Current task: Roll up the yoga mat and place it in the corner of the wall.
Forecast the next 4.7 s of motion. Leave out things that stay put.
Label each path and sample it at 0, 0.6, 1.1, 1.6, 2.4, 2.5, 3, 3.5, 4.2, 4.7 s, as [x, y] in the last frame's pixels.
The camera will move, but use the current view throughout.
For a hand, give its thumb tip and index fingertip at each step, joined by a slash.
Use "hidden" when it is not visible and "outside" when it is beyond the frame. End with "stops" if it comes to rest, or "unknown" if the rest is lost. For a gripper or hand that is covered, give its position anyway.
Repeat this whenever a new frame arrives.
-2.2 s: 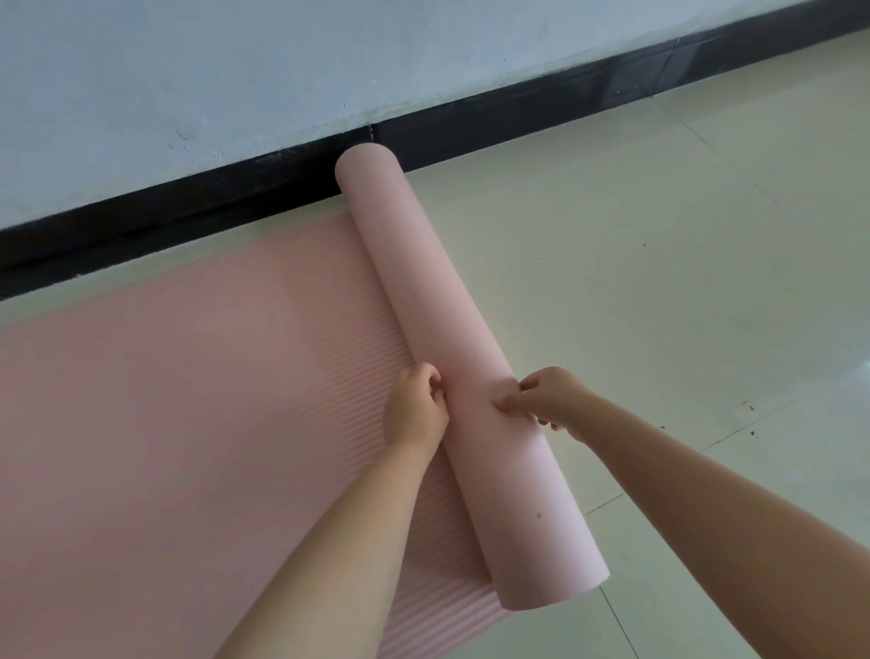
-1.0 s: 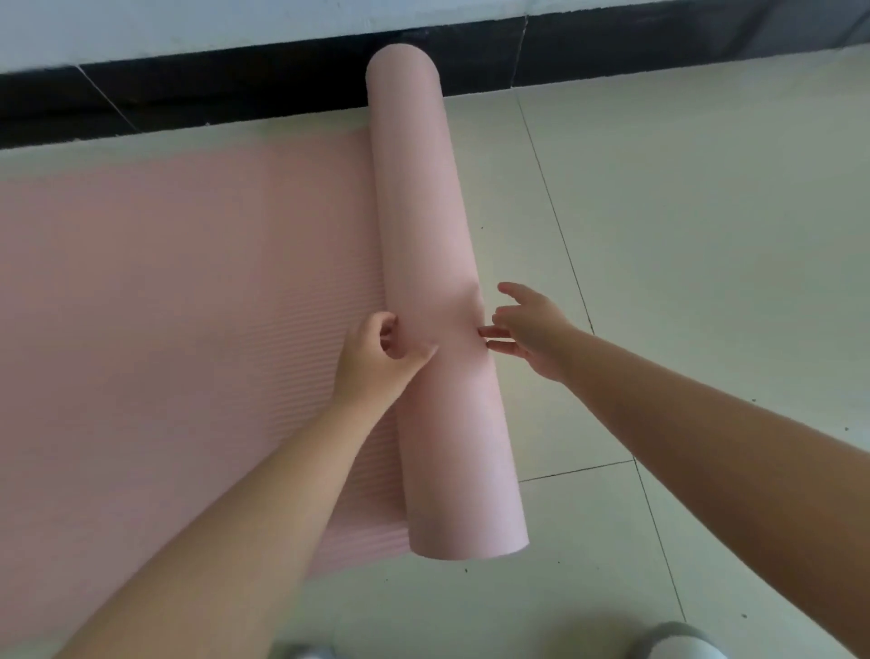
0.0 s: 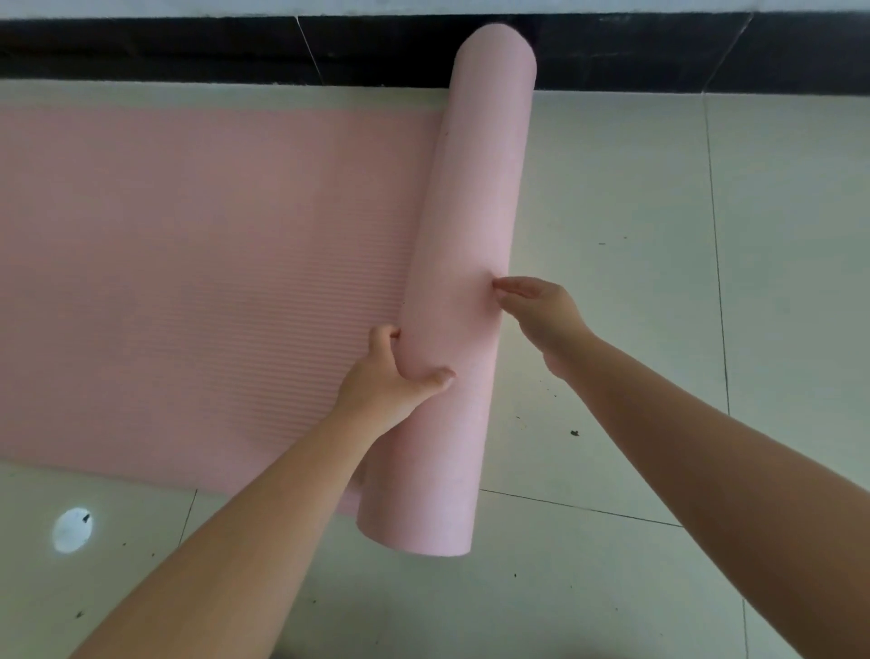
pink yoga mat: [455, 292] [415, 299] [405, 287] [346, 296] [250, 263] [248, 269] [239, 291] [192, 297] [93, 302] [41, 290]
left hand: [449, 368]/[402, 330] [384, 374]/[371, 345] [390, 379]/[368, 362] [327, 396]/[310, 312] [218, 286]/[287, 270] [225, 297]/[274, 268] [234, 327]/[247, 261] [172, 317]/[236, 292] [45, 298]/[132, 302] [2, 279]/[75, 280]
right hand: [502, 293]/[493, 275] [459, 316]/[453, 289] [458, 363]/[441, 348] [368, 354]/[402, 329] [233, 401]/[296, 379] [216, 395]/[296, 383] [200, 392]/[276, 418] [203, 408]/[235, 402] [123, 405]/[155, 397] [64, 369]/[99, 366]

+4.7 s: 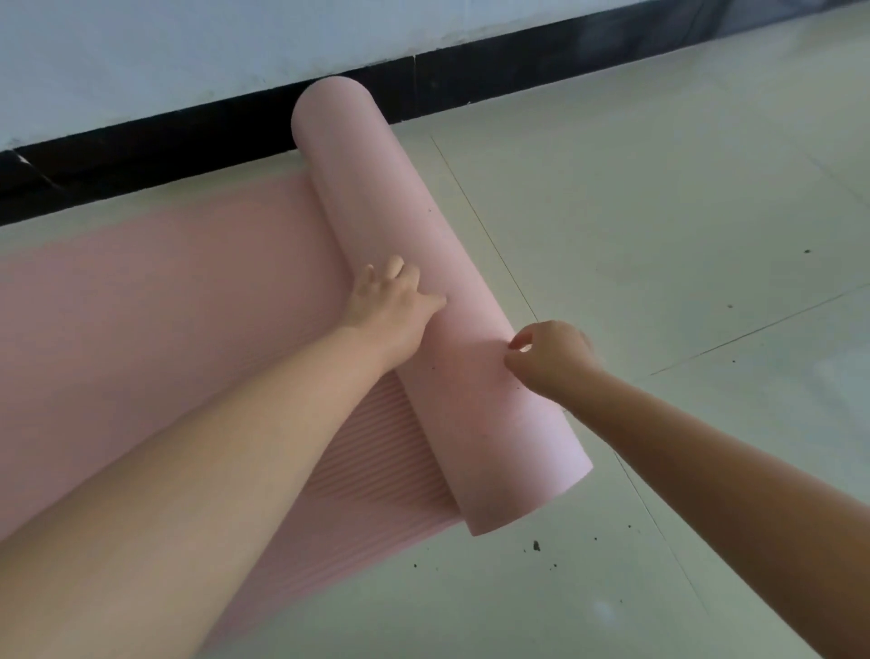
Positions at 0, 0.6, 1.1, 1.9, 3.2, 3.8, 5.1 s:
pink yoga mat: [428, 306] [295, 316] [245, 333] [125, 421] outside outside outside
left hand: [402, 303]/[446, 286] [281, 355]/[354, 328] [256, 366]/[333, 330] [86, 480]/[159, 450] outside outside outside
right hand: [518, 353]/[510, 354] [399, 419]/[438, 361] [365, 448]/[361, 452] [243, 520]/[287, 482] outside outside outside

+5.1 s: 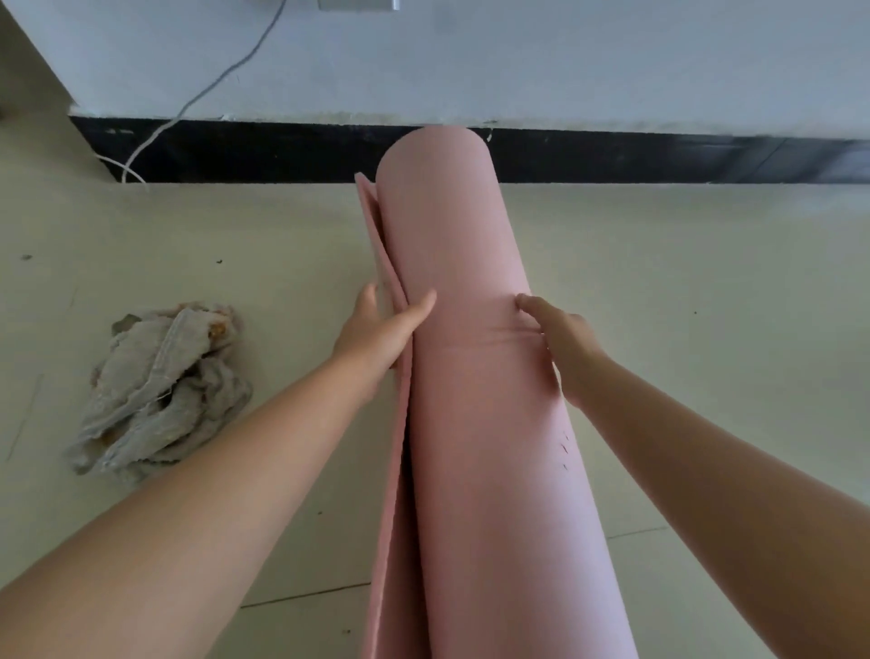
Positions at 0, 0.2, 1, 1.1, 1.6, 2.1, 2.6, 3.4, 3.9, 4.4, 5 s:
pink yoga mat: [478, 380] [578, 350] hidden hidden hidden hidden hidden hidden hidden hidden hidden
left hand: [431, 288]/[377, 280] [531, 241]/[442, 224] unknown
right hand: [511, 299]/[517, 323] [606, 263]/[594, 293] unknown

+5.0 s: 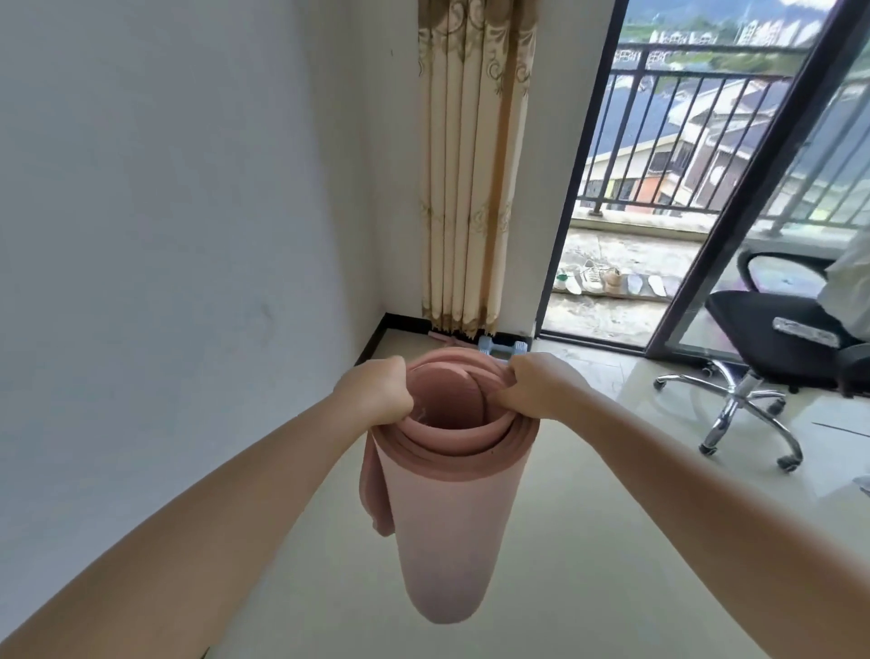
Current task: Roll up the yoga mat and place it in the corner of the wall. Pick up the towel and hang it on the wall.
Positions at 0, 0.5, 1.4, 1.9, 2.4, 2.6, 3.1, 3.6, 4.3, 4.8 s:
pink yoga mat: [451, 476] [435, 292] [401, 235] [396, 244] [399, 252] [401, 251] [394, 225] [393, 204] hidden hidden
left hand: [398, 394]/[398, 383] [403, 269]/[402, 265] [385, 242]/[382, 239] [383, 248]/[377, 244] [395, 251]/[383, 244] [397, 246]/[387, 242] [372, 233]/[367, 240] [325, 268]/[313, 277] [599, 531]/[609, 576] outside
right hand: [496, 389]/[515, 393] [459, 263]/[465, 265] [417, 238]/[421, 239] [406, 246]/[412, 247] [407, 258]/[417, 257] [411, 262]/[419, 256] [396, 229]/[398, 234] [329, 245]/[316, 247] [523, 501]/[496, 529] outside

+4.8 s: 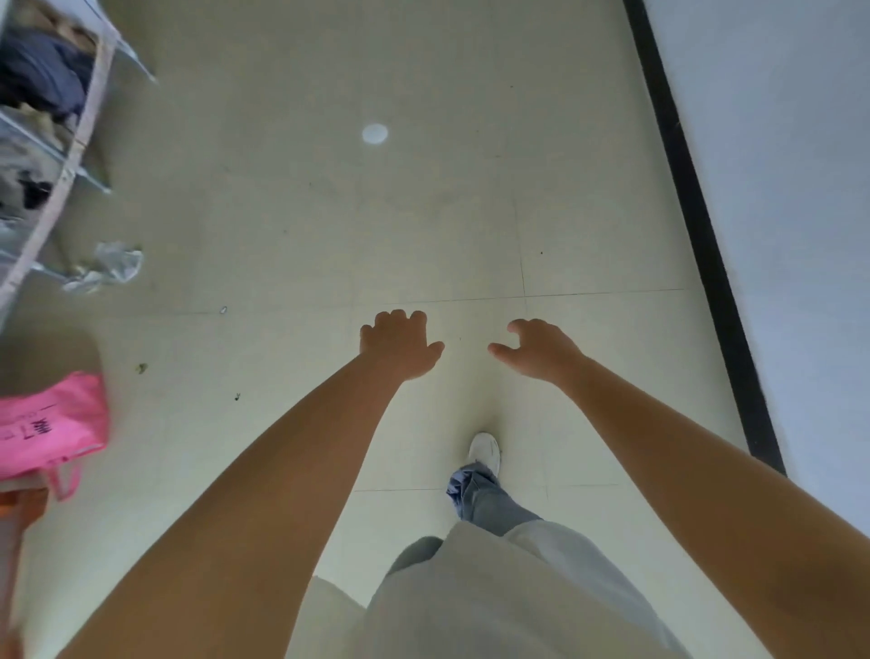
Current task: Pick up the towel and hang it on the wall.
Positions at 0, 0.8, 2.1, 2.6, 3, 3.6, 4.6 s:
left hand: [439, 341]/[416, 319] [336, 30]/[327, 36] outside outside outside outside outside
right hand: [489, 345]/[510, 326] [371, 26]/[394, 32] outside outside outside outside outside

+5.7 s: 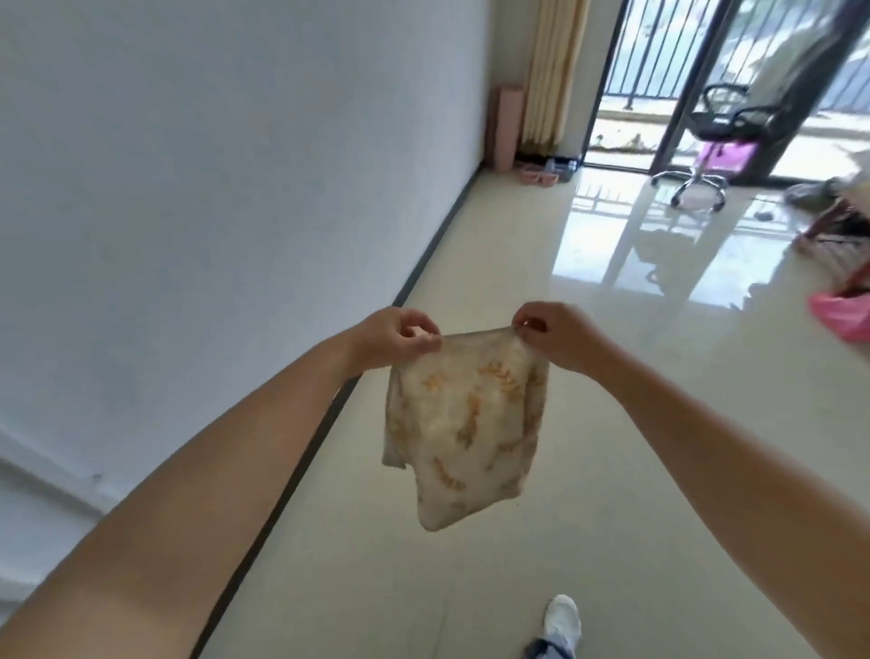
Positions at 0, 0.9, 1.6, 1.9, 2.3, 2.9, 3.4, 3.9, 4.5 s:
cream towel with orange leaf pattern: [465, 421] [688, 117] [707, 39] [692, 25] outside outside outside outside outside
left hand: [445, 341]/[442, 347] [694, 8]/[687, 18] outside outside outside outside outside outside outside
right hand: [520, 324]/[507, 326] [750, 12]/[740, 22] outside outside outside outside outside outside outside

